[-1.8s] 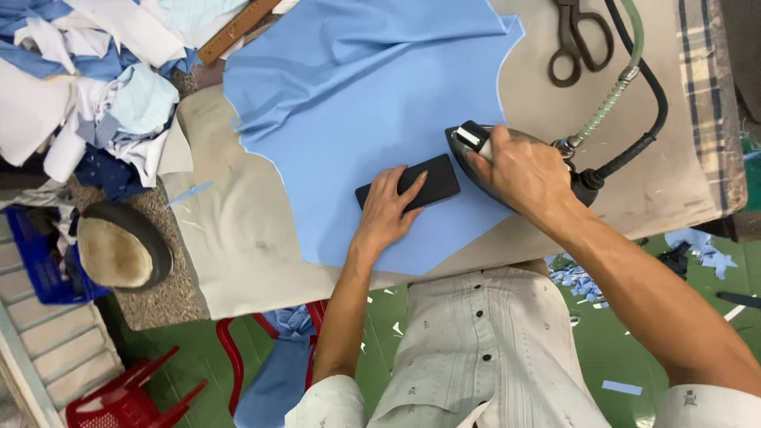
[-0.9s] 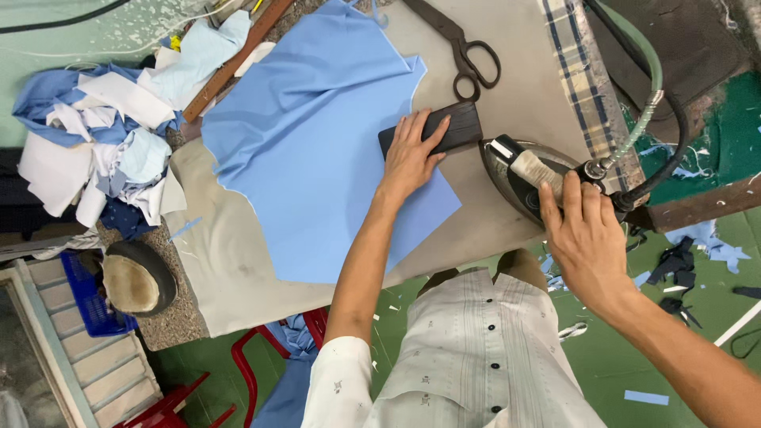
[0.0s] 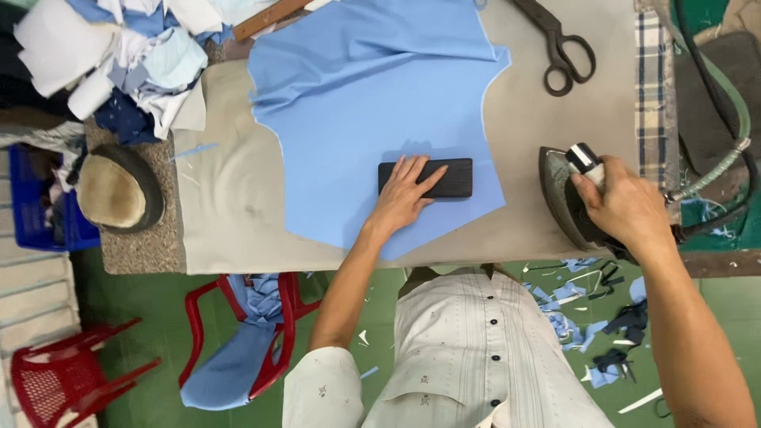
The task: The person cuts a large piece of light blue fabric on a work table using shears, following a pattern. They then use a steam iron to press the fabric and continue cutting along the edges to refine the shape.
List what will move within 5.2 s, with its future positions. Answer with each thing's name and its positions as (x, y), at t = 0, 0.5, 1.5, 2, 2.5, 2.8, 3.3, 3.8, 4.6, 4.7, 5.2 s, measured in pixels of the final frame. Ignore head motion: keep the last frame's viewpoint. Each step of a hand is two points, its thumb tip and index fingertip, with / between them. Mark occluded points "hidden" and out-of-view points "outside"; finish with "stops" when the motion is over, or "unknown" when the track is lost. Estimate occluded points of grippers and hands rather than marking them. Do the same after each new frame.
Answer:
steam iron: (580, 200) (505, 181) (588, 207) (646, 200) (633, 169) (471, 183) (356, 212) (469, 241) (743, 101) (715, 134) (715, 134)
black rectangular pressing block: (426, 178) (329, 194) (482, 190) (532, 184) (409, 188) (309, 198) (257, 214) (358, 208) (653, 102) (642, 108) (642, 108)
left hand: (430, 197)/(445, 166) (342, 210)/(333, 177) (499, 213)/(495, 184) (554, 206)/(545, 167) (428, 205)/(414, 176) (324, 209)/(308, 187) (275, 224)/(254, 206) (369, 227)/(370, 202) (625, 165)/(625, 123) (586, 181)/(578, 149) (421, 232)/(395, 216)
right hand: (579, 177)/(602, 166) (458, 177)/(493, 170) (574, 222)/(584, 196) (642, 207)/(662, 179) (603, 177)/(627, 146) (420, 199)/(443, 175) (285, 242)/(298, 219) (423, 266)/(433, 242) (756, 64)/outside (646, 82)/(648, 63) (568, 63)/(572, 49)

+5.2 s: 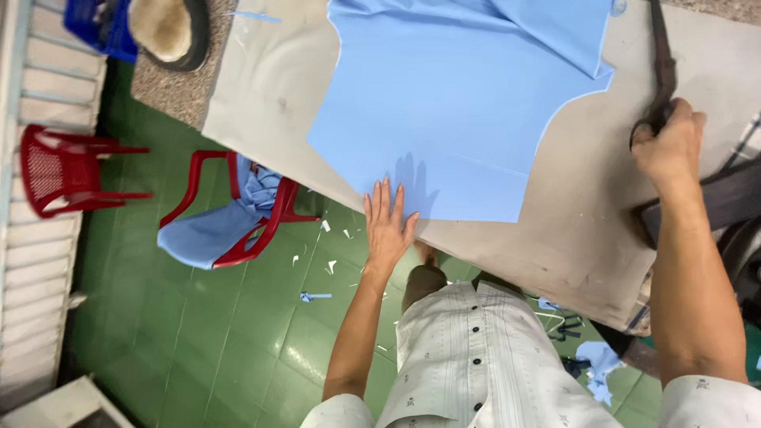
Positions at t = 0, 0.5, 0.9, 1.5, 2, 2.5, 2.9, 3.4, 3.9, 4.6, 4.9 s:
large dark tailor's shears: (664, 77) (540, 246) (504, 317) (505, 287) (502, 273) (501, 265) (518, 278) (483, 240) (435, 301) (408, 250) (409, 251)
left hand: (417, 213)/(401, 186) (425, 219)/(417, 186) (471, 244)/(471, 208) (497, 217)/(505, 213) (497, 221)/(505, 215) (497, 220)/(506, 215) (502, 224)/(507, 219) (431, 248)/(430, 242) (396, 237)/(404, 236) (405, 222)/(409, 225) (405, 219)/(407, 227)
right hand: (649, 128)/(663, 115) (517, 290)/(520, 271) (495, 356)/(493, 341) (507, 325)/(484, 329) (490, 307)/(484, 304) (487, 298)/(481, 300) (504, 311)/(494, 309) (477, 280)/(485, 274) (439, 337)/(434, 336) (409, 284)/(403, 291) (408, 284)/(403, 290)

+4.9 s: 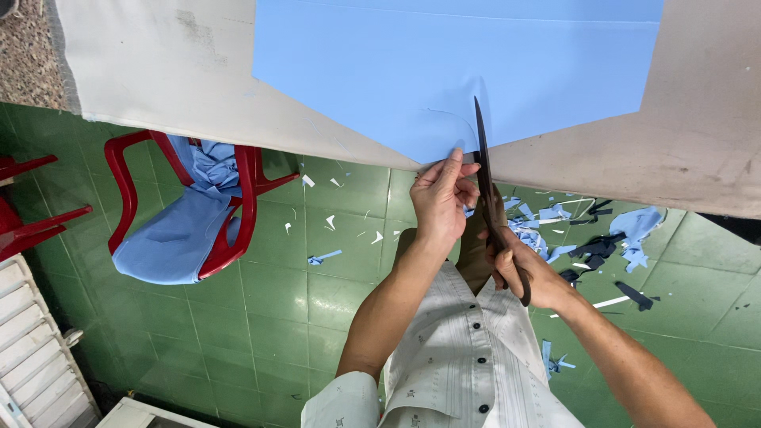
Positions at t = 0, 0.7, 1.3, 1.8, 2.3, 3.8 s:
large dark tailor's shears: (490, 202) (493, 203) (500, 204) (523, 195) (561, 171) (550, 111)
left hand: (458, 152)/(463, 162) (456, 154)/(462, 163) (456, 156)/(461, 165) (459, 155)/(464, 162) (463, 151)/(470, 161) (462, 144)/(473, 150)
right hand: (502, 248)/(483, 252) (506, 248)/(488, 253) (517, 247)/(505, 257) (550, 245)/(536, 244) (600, 212)/(599, 206) (607, 124)/(610, 140)

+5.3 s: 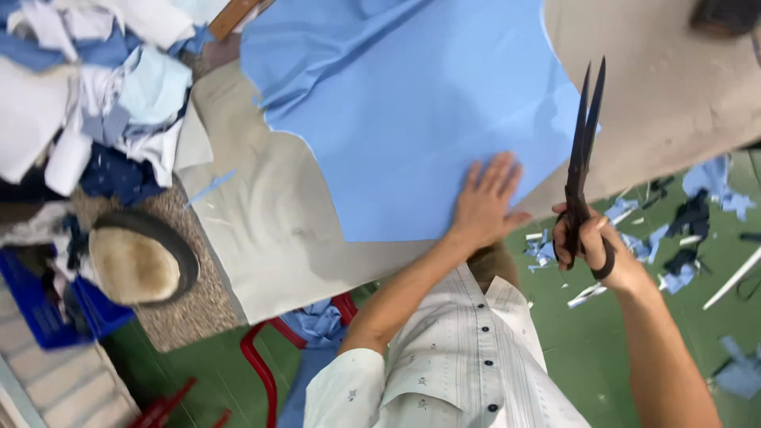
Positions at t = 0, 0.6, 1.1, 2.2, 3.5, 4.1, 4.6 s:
large dark tailor's shears: (577, 178) (503, 302) (436, 324) (434, 308) (420, 297) (412, 287) (397, 278)
left hand: (535, 213)/(521, 164) (405, 268)/(402, 231) (378, 254)/(377, 209) (385, 251)/(379, 204) (384, 251)/(378, 204) (379, 233)/(370, 181) (373, 211)/(366, 161)
right hand: (593, 217)/(552, 217) (501, 343)/(486, 327) (428, 363)/(422, 347) (421, 342)/(417, 346) (402, 329)/(399, 331) (395, 314)/(388, 316) (376, 297)/(368, 300)

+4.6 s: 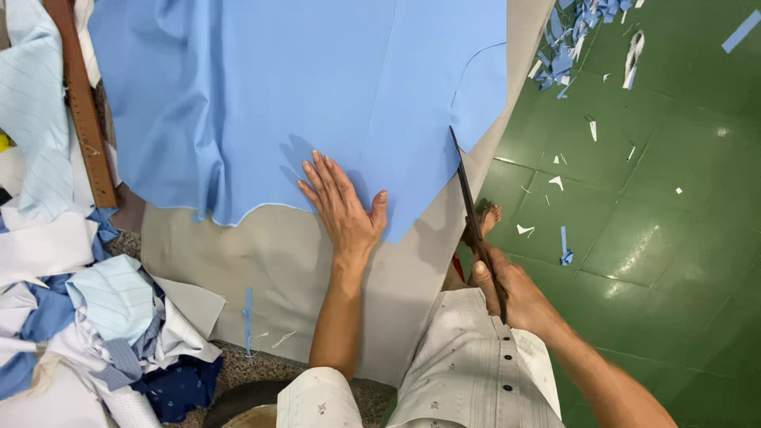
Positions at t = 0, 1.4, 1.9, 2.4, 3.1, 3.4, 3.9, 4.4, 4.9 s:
large dark tailor's shears: (473, 221) (450, 217) (445, 209) (510, 213) (660, 168) (723, 72) (747, 17) (562, 170) (533, 137)
small curved light blue fabric offcut: (480, 93) (480, 93) (480, 93) (538, 111) (558, 94) stops
left hand: (386, 192)/(329, 158) (368, 198)/(320, 166) (368, 198)/(320, 166) (372, 196)/(323, 166) (395, 190)/(347, 163) (426, 121)/(376, 98) (595, 24)/outside (478, 92)/(459, 40) (490, 37)/(496, 24)
right hand: (475, 257)/(471, 268) (440, 255)/(436, 266) (434, 247)/(429, 262) (503, 244)/(469, 244) (660, 198)/(609, 202) (730, 104)/(669, 123) (753, 68)/(695, 98) (605, 211)/(569, 211) (558, 168)/(509, 167)

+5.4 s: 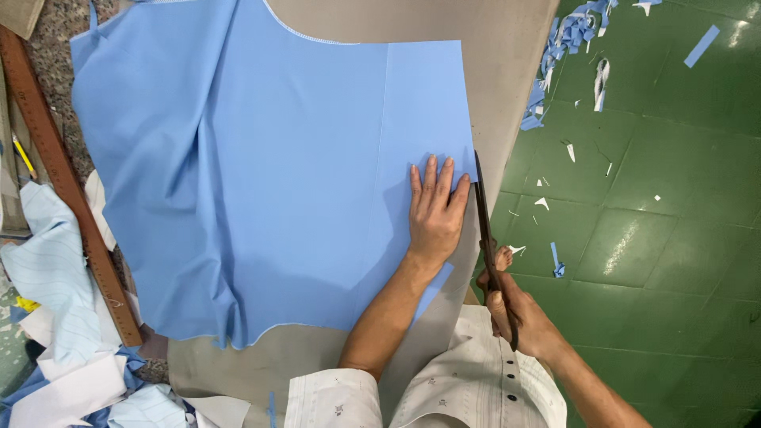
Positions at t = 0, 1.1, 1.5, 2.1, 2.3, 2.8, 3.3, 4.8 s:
large dark tailor's shears: (489, 247) (487, 239) (486, 238) (482, 216) (483, 216) (480, 202) (599, 182) (570, 140)
left hand: (458, 184)/(466, 179) (459, 186)/(467, 179) (461, 187)/(467, 179) (461, 190)/(466, 177) (461, 189)/(467, 177) (460, 186)/(467, 175) (480, 187)/(468, 174) (469, 306)/(417, 320)
right hand: (492, 290)/(477, 284) (489, 283)/(478, 280) (484, 282)/(479, 287) (481, 260)/(471, 259) (483, 259)/(472, 261) (477, 246)/(468, 248) (597, 216)/(561, 214) (617, 181)/(596, 167)

